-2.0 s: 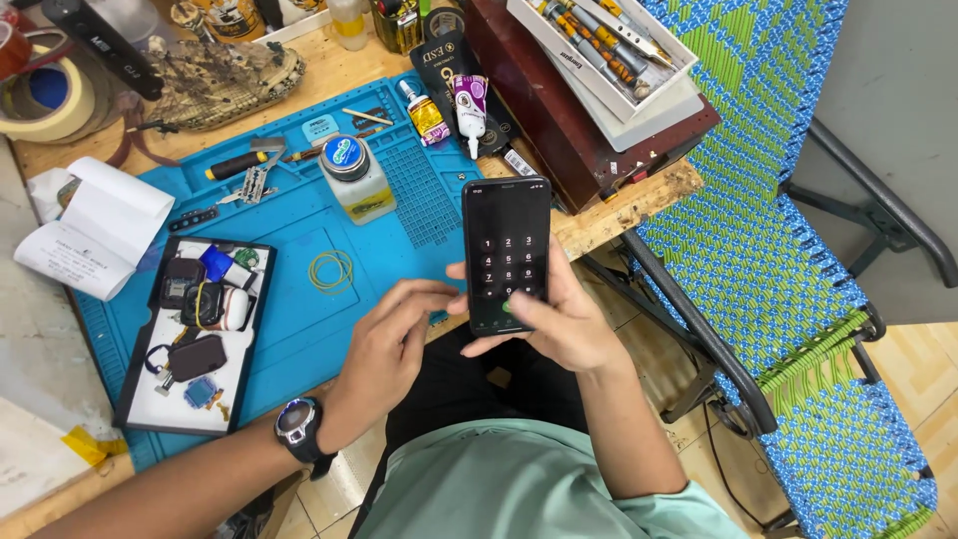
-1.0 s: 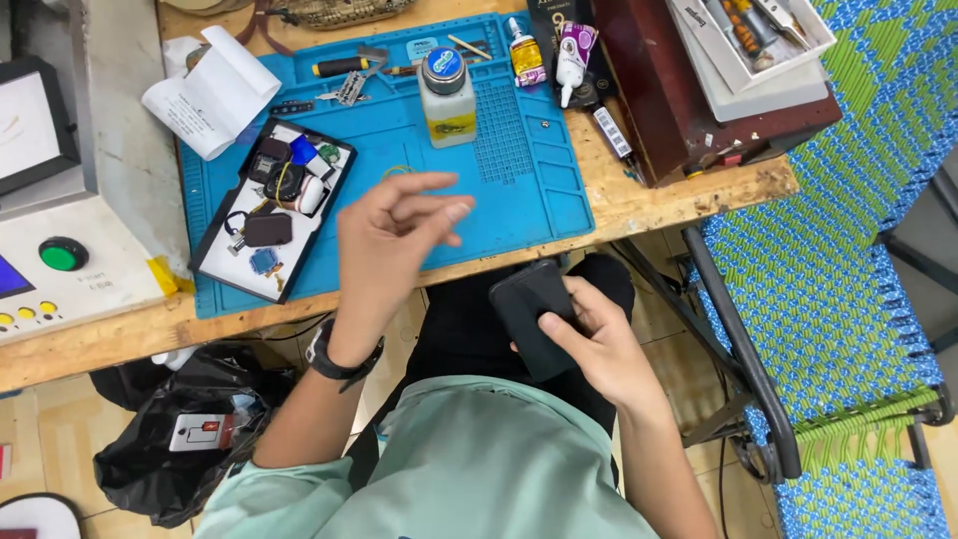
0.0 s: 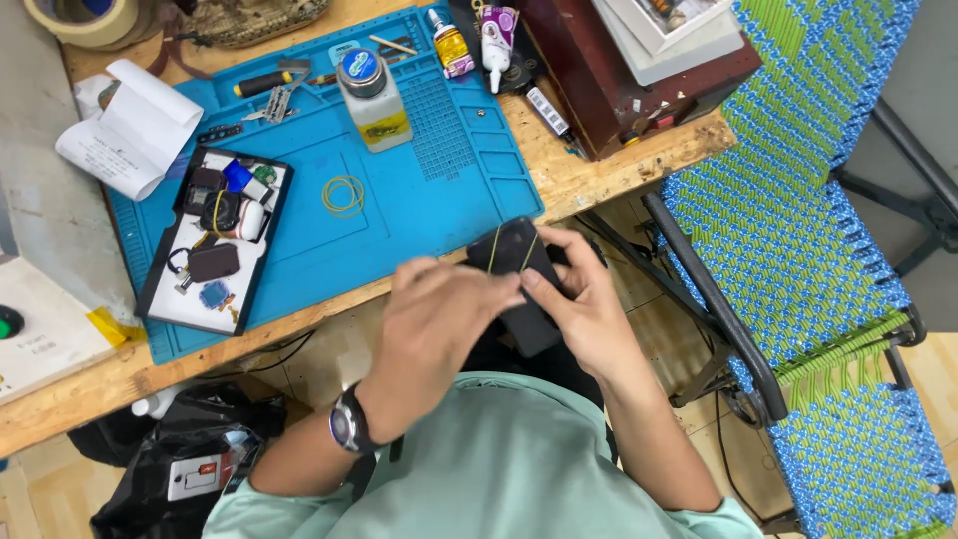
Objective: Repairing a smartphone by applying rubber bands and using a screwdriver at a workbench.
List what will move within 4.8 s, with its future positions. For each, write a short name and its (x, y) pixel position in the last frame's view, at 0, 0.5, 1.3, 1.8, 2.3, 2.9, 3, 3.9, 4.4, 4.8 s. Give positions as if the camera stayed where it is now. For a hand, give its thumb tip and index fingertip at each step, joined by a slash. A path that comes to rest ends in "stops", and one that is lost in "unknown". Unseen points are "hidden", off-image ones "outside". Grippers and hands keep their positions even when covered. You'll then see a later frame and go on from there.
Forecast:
black smartphone: (519, 281) (606, 243) (527, 291) (511, 309) (570, 242) (534, 298) (529, 310) (521, 368) (526, 392) (522, 374)
yellow rubber band: (509, 255) (610, 231) (518, 272) (502, 293) (569, 225) (528, 283) (531, 300) (554, 366) (547, 388) (540, 378)
yellow rubber band: hidden hidden (338, 189) (500, 252) (540, 271) (552, 277) (543, 298) (502, 365) (503, 389) (498, 362)
left hand: (504, 297)/(517, 289) (507, 344)/(524, 321) (323, 175)/(319, 184) (482, 258)/(460, 213) (545, 364)/(541, 377) (451, 292)/(446, 242) (495, 318)/(488, 268) (534, 405)/(521, 333) (526, 398)/(529, 366) (510, 373)/(514, 350)
right hand: (525, 279)/(528, 236) (644, 240)/(600, 206) (534, 290)/(521, 256) (493, 322)/(485, 269) (570, 237)/(576, 200) (536, 307)/(539, 253) (527, 331)/(538, 280) (532, 387)/(525, 347) (535, 385)/(514, 359) (545, 386)/(522, 345)

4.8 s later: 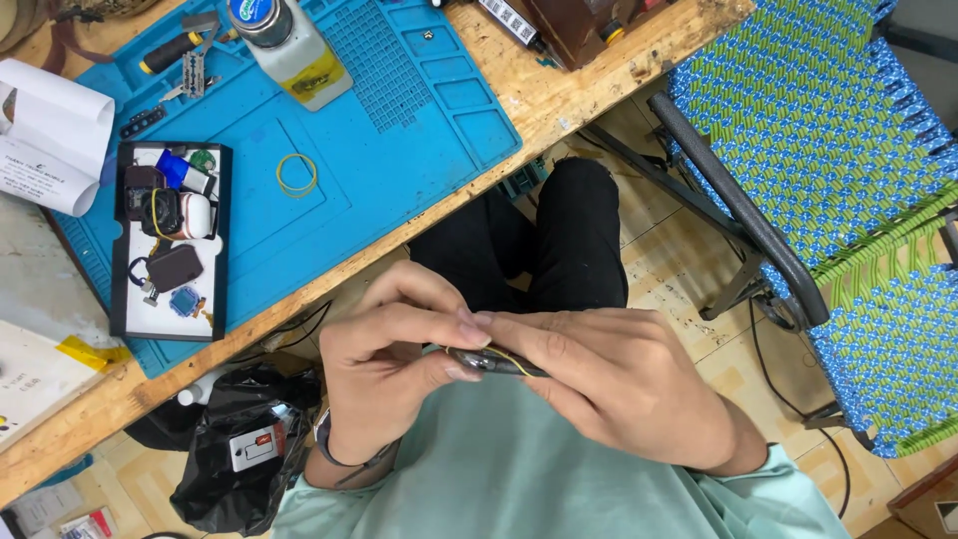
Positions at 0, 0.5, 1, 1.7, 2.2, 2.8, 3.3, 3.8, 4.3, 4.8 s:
black smartphone: (491, 361) (533, 313) (531, 325) (524, 322) (546, 303) (539, 304) (483, 304) (490, 318) (499, 325) (498, 321)
yellow rubber band: (513, 362) (544, 295) (538, 286) (519, 318) (549, 306) (539, 317) (486, 304) (492, 321) (504, 329) (508, 325)
yellow rubber band: (461, 352) (523, 311) (533, 322) (535, 299) (540, 263) (535, 269) (456, 295) (462, 319) (474, 328) (480, 325)
yellow rubber band: hidden hidden hidden hidden (271, 180) (250, 185) (273, 187) (439, 301) (446, 315) (451, 314)
left hand: (474, 365)/(478, 334) (505, 348)/(478, 269) (529, 372)/(486, 263) (466, 327)/(470, 275) (274, 173)/(262, 167) (242, 169)/(243, 169) (258, 175)/(250, 158) (439, 290)/(443, 285) (447, 338)/(441, 343) (422, 328)/(419, 338)
right hand: (522, 370)/(489, 325) (544, 325)/(526, 284) (550, 324)/(524, 295) (541, 332)/(525, 283) (557, 271)/(520, 259) (550, 276)/(508, 262) (488, 316)/(474, 263) (487, 329)/(481, 259) (511, 336)/(498, 279) (513, 333)/(508, 286)

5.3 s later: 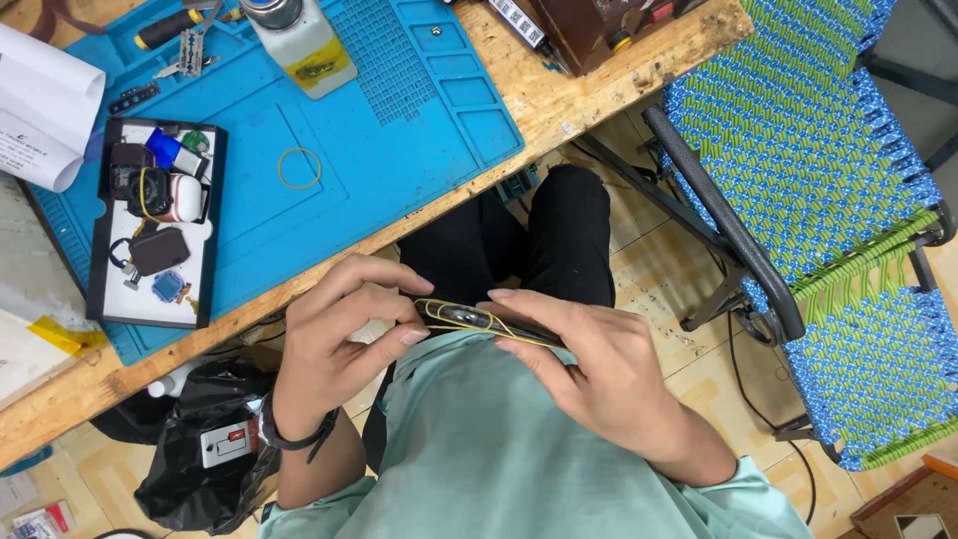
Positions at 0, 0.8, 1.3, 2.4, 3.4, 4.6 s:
black smartphone: (482, 320) (501, 318) (486, 364) (598, 308) (928, 176) (414, 103)
yellow rubber band: (506, 332) (511, 313) (544, 349) (597, 300) (903, 164) (406, 86)
yellow rubber band: (479, 328) (493, 316) (469, 369) (610, 317) (957, 179) (426, 115)
yellow rubber band: (449, 314) (216, 158) (216, 158) (191, 21) hidden hidden
yellow rubber band: (299, 168) (299, 168) (299, 168) (204, 22) hidden hidden
left hand: (421, 318)/(419, 327) (368, 236)/(369, 194) (503, 374)/(501, 328) (185, 47)/(180, 51) unknown
right hand: (502, 331)/(498, 296) (565, 304)/(541, 285) (563, 363)/(545, 335) (629, 280)/(604, 276) (955, 107)/(870, 143) unknown

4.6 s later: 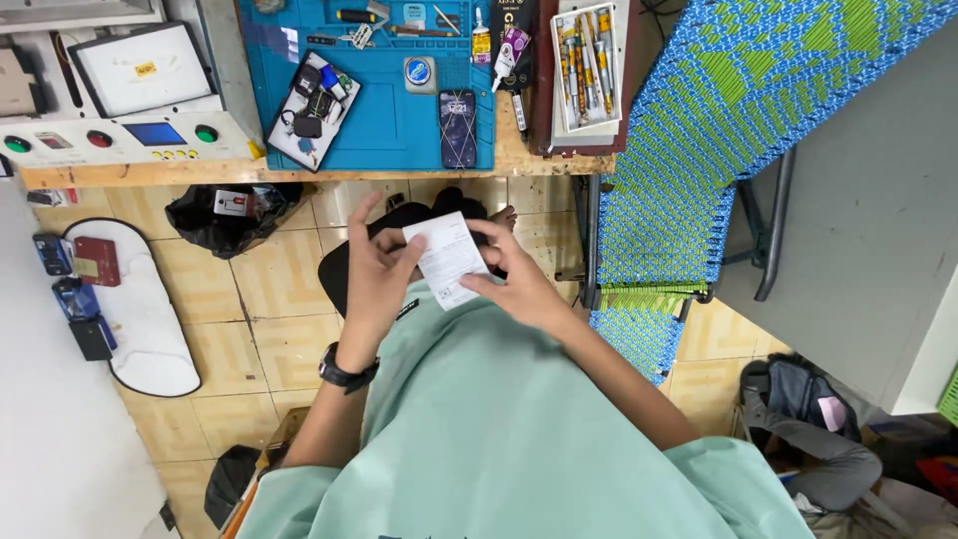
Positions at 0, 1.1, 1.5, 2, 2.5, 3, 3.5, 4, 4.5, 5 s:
white paper receipt: (448, 259) (532, 176) (528, 171) (551, 192) (532, 186) (528, 213) (524, 200) (534, 195) (541, 182) (468, 103)
left hand: (423, 245)/(382, 197) (516, 194)/(525, 188) (523, 210)/(539, 183) (528, 233)/(549, 210) (521, 193)/(532, 196) (522, 206)/(549, 193) (524, 202)/(537, 206) (535, 201)/(542, 187) (537, 193)/(553, 184) (487, 148)/(497, 127)
right hand: (462, 283)/(469, 222) (572, 205)/(569, 199) (571, 197)/(568, 195) (602, 219)/(611, 216) (617, 212)/(573, 196) (554, 230)/(561, 223) (561, 223)/(554, 218) (563, 223)/(563, 209) (570, 214)/(578, 194) (512, 176)/(522, 150)

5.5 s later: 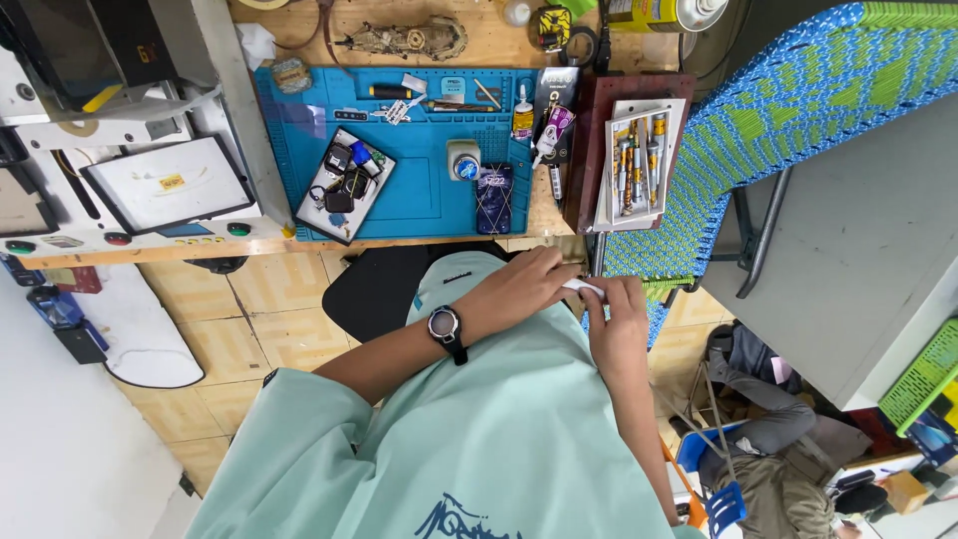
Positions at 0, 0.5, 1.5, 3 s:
white paper receipt: (584, 289) (553, 305) (541, 258) (481, 189)
left hand: (574, 294)/(575, 276) (554, 309)/(554, 295) (487, 198)/(478, 198) (488, 195)/(455, 180)
right hand: (583, 289)/(588, 278) (560, 311)/(558, 311) (551, 262)/(540, 264) (498, 198)/(504, 198)

